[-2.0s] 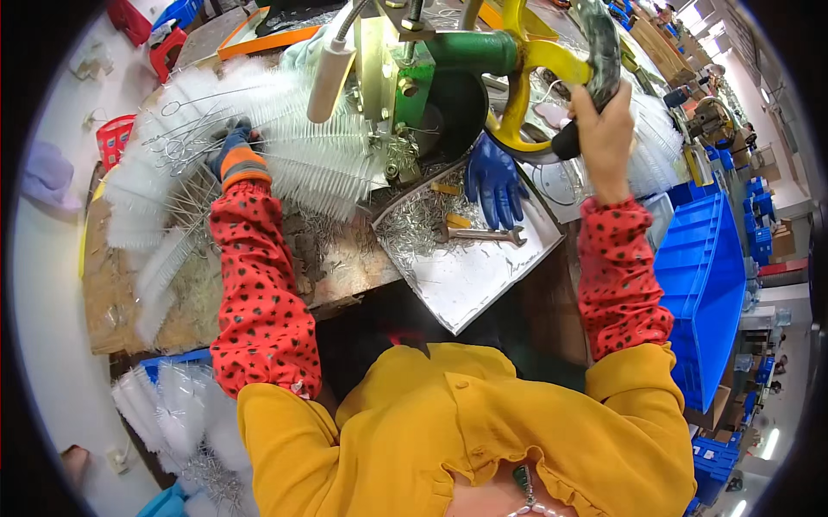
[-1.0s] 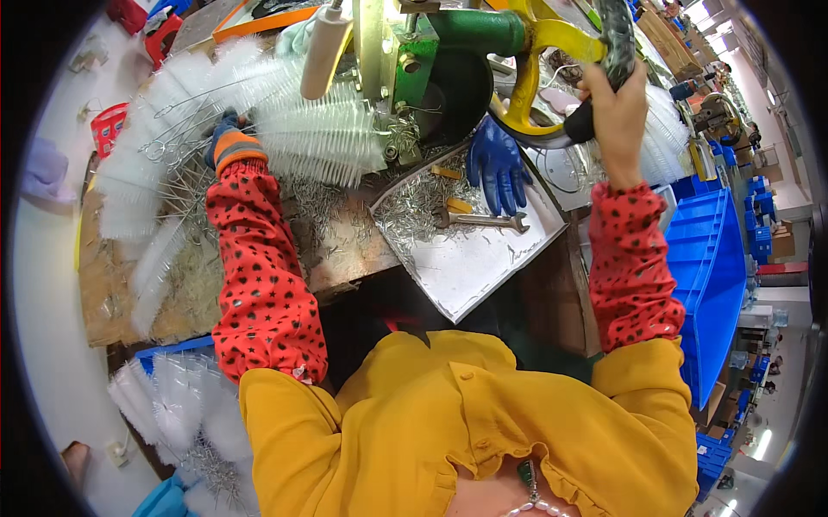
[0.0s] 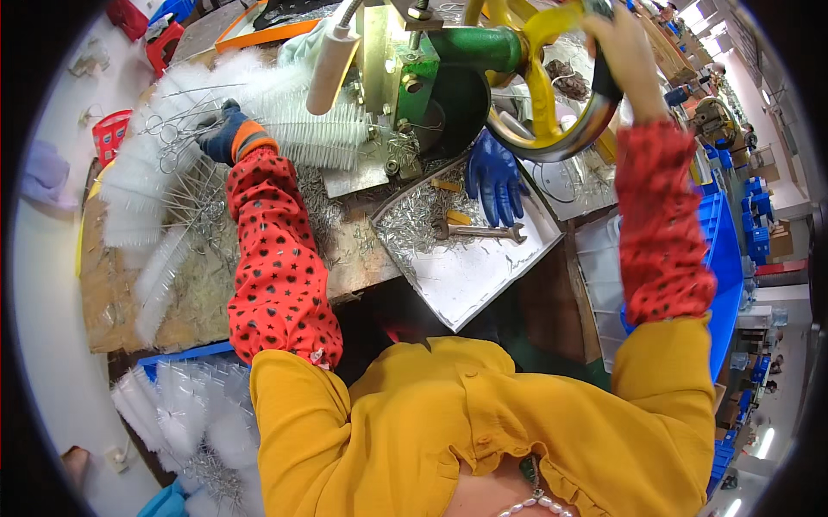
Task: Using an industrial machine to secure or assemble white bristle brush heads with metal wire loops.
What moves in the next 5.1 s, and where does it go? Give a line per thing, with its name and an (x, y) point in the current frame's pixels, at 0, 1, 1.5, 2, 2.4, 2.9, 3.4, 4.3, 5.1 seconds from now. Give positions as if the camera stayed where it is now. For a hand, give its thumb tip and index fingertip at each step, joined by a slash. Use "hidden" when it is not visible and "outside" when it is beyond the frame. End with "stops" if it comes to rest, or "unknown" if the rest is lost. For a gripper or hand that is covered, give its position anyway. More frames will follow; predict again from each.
yellow-spoked metal handwheel: (554, 65) (549, 63) (544, 64) (543, 63) (549, 62) (538, 60) (545, 60) (532, 51) (532, 51)
bunch of white bottle brushes: (282, 114) (289, 121) (289, 117) (286, 121) (292, 116) (278, 103) (278, 105) (298, 106) (270, 93)
left hand: (217, 106)/(201, 130) (257, 119)/(210, 144) (246, 117)/(202, 142) (240, 127)/(202, 149) (252, 111)/(208, 140) (259, 105)/(222, 143) (249, 106)/(211, 134) (272, 114)/(230, 139) (294, 149)/(295, 145)
right hand: (573, 21)/(580, 30) outside/(569, 2) (558, 105)/(582, 101) (577, 6)/(576, 4) (554, 121)/(585, 114) (590, 22)/(598, 20) (582, 82)/(599, 71) (554, 137)/(595, 117) (230, 184)/(243, 168)

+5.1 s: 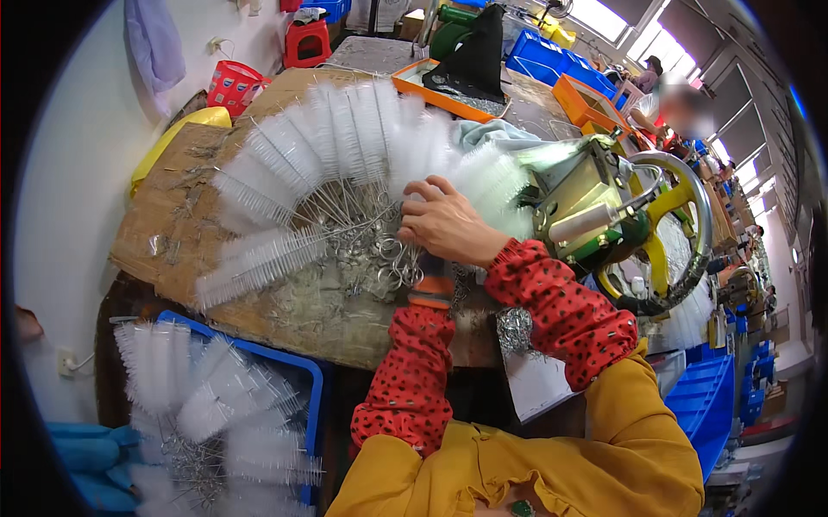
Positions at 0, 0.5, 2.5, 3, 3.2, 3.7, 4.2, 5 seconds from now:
bunch of white bottle brushes: (459, 174) (402, 306) (268, 484) (167, 404) (165, 391) stops
bunch of white bottle brushes: (265, 181) (265, 181) (265, 181) (265, 181) (265, 181) (265, 181) (265, 181) (260, 222)
left hand: (432, 225)/(432, 221) (337, 317)/(341, 307) outside (192, 434)/(183, 416) (205, 442)/(188, 407) (310, 224)/(316, 208) (328, 215)/(330, 201) (342, 229)/(335, 228)
right hand: (401, 233)/(414, 225) (352, 355)/(351, 327) (326, 453)/(239, 498) (420, 395)/(407, 379) (423, 357)/(413, 339) (379, 208)/(409, 177) (344, 203)/(385, 154) (378, 161)/(411, 119)

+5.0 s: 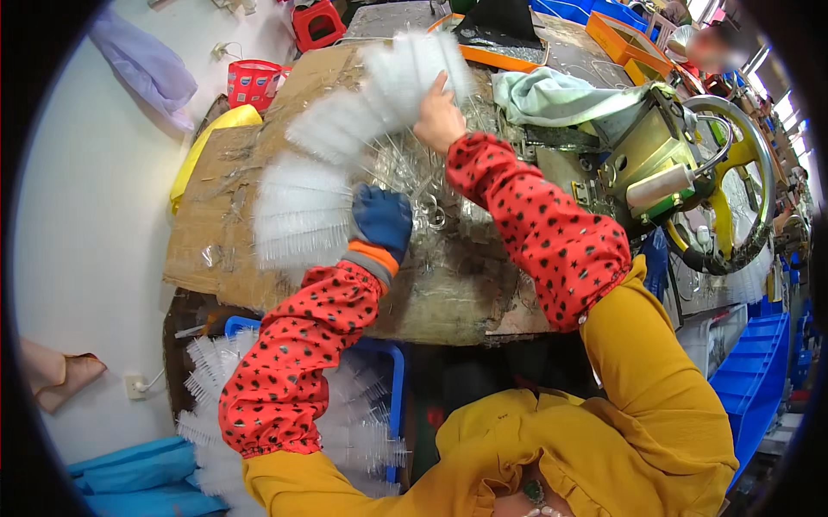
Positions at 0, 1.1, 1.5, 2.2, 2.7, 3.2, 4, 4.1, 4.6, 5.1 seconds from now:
bunch of white bottle brushes: (308, 209) (288, 222) (288, 217) (298, 221) (288, 229) (406, 259) (422, 283) (437, 273) (426, 282) (461, 305)
single white bottle brush: (442, 65) (476, 35) (382, 190) (506, 224) (535, 155) stops
left hand: (396, 200)/(389, 200) (382, 239)/(379, 236) (375, 252)/(379, 241) (391, 261)/(400, 227) (369, 240)/(369, 228) (366, 175)/(381, 131) (402, 201)/(396, 173) (402, 182)/(386, 156) (407, 204)/(390, 174) (324, 283)/(342, 253)
right hand: (420, 124)/(446, 75) (489, 99)/(500, 71) (417, 244)/(415, 239) (607, 251)/(600, 259) (469, 227)/(445, 211) (420, 293)/(450, 184) (376, 255)/(409, 206) (373, 228)/(389, 194) (364, 212)/(384, 179) (530, 219)/(513, 208)

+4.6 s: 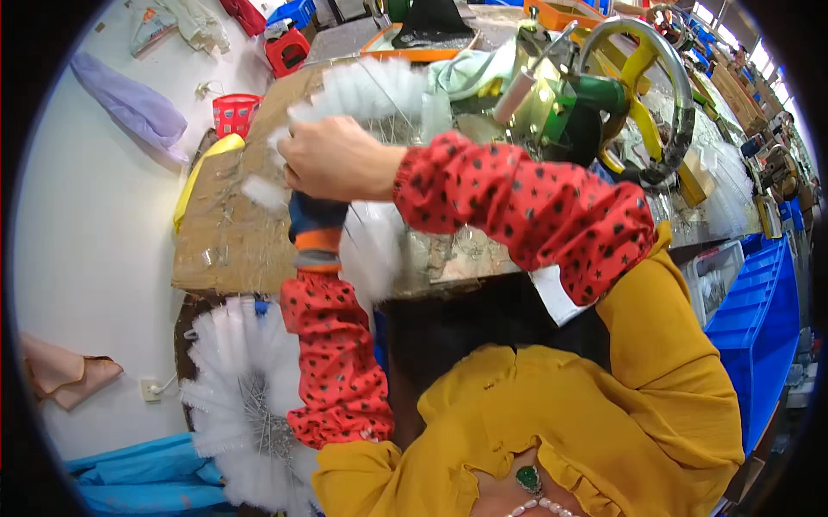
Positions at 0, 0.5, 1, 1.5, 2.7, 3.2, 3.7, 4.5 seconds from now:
yellow-spoked metal handwheel: (634, 101) (634, 101) (634, 101) (634, 101) (647, 117) (650, 117) (641, 117) (649, 120)
bunch of white bottle brushes: (365, 239) (397, 253) (435, 223) (433, 238) (427, 216) (425, 218) (420, 223) (434, 229)
left hand: (342, 180)/(324, 159) (268, 230)/(281, 209) (348, 198)/(353, 181) (347, 200)/(360, 200) (355, 157)/(361, 155) (359, 154)/(364, 153) (343, 171)/(364, 157) (351, 182)/(368, 170)
right hand: (286, 175)/(299, 154) (436, 169)/(432, 168) (478, 228)/(493, 158) (438, 229)/(432, 180) (640, 36)/(646, 43) (660, 135)/(678, 130) (664, 105)/(675, 102) (650, 141)/(667, 134)

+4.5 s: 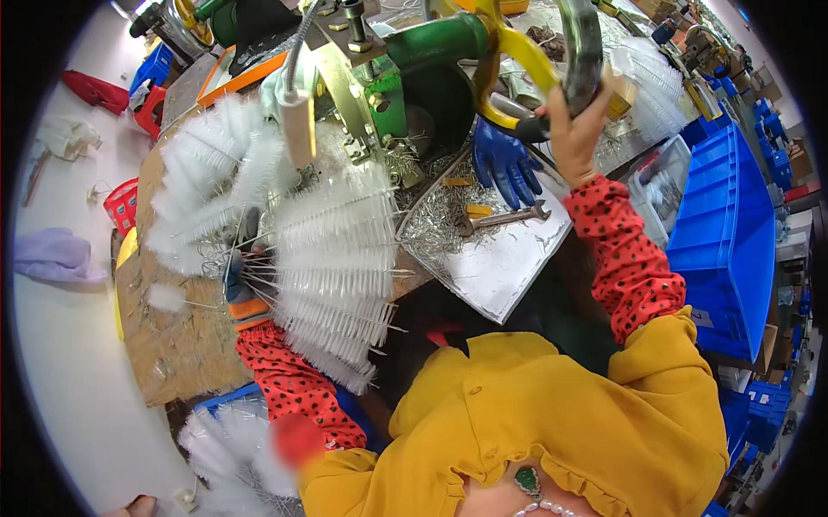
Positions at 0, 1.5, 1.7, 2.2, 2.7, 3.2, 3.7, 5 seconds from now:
yellow-spoked metal handwheel: (537, 49) (525, 46) (516, 42) (522, 56) (523, 52) (517, 50) (520, 46) (522, 45)
bunch of white bottle brushes: (330, 265) (327, 254) (319, 258) (315, 294) (327, 257) (330, 255) (324, 252) (324, 232)
left hand: (227, 260)/(238, 237) (236, 256)/(234, 227) (223, 263)/(225, 244) (213, 280)/(219, 268) (237, 242)/(235, 229) (242, 229)/(241, 217) (227, 238)/(241, 232) (215, 229)/(238, 213)
right hand: (546, 75)/(568, 58) outside (546, 53)/(565, 36) (558, 24)/(568, 8) outside outside (548, 18)/(563, 9) outside

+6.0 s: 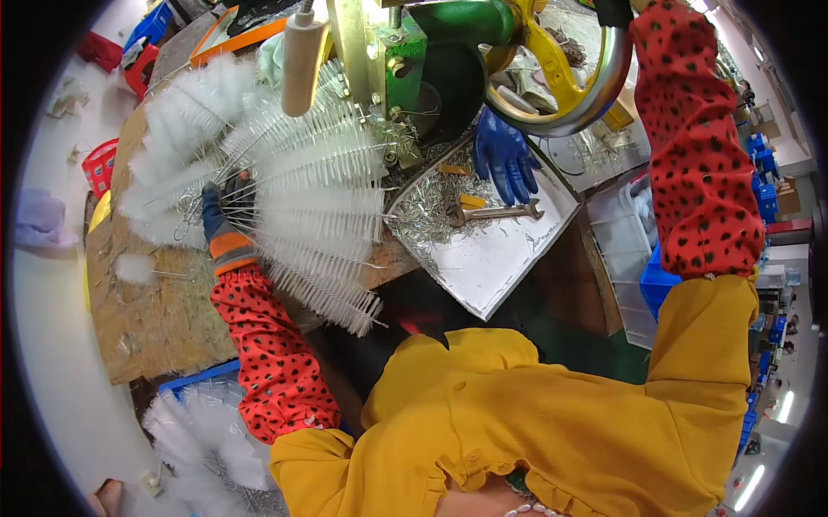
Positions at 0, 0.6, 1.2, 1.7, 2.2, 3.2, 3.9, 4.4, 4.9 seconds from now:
yellow-spoked metal handwheel: (556, 41) (559, 40) (576, 39) (573, 42) (568, 55) (569, 44) (580, 47) (573, 46) (567, 42)
bunch of white bottle brushes: (310, 200) (325, 199) (310, 174) (312, 170) (309, 181) (316, 180) (311, 177) (311, 185) (305, 195)
left hand: (210, 177)/(231, 165) (226, 181)/(243, 164) (215, 150)/(204, 159) (214, 147)/(202, 162) (214, 144)/(218, 148) (205, 152)/(218, 153) (203, 163)/(219, 161) (213, 158)/(232, 151) (228, 166)/(231, 162)
right hand: outside (593, 49)/(613, 41) outside (597, 3)/(610, 5) (594, 53)/(618, 46) outside outside (583, 83)/(614, 77) (606, 19)/(623, 5)

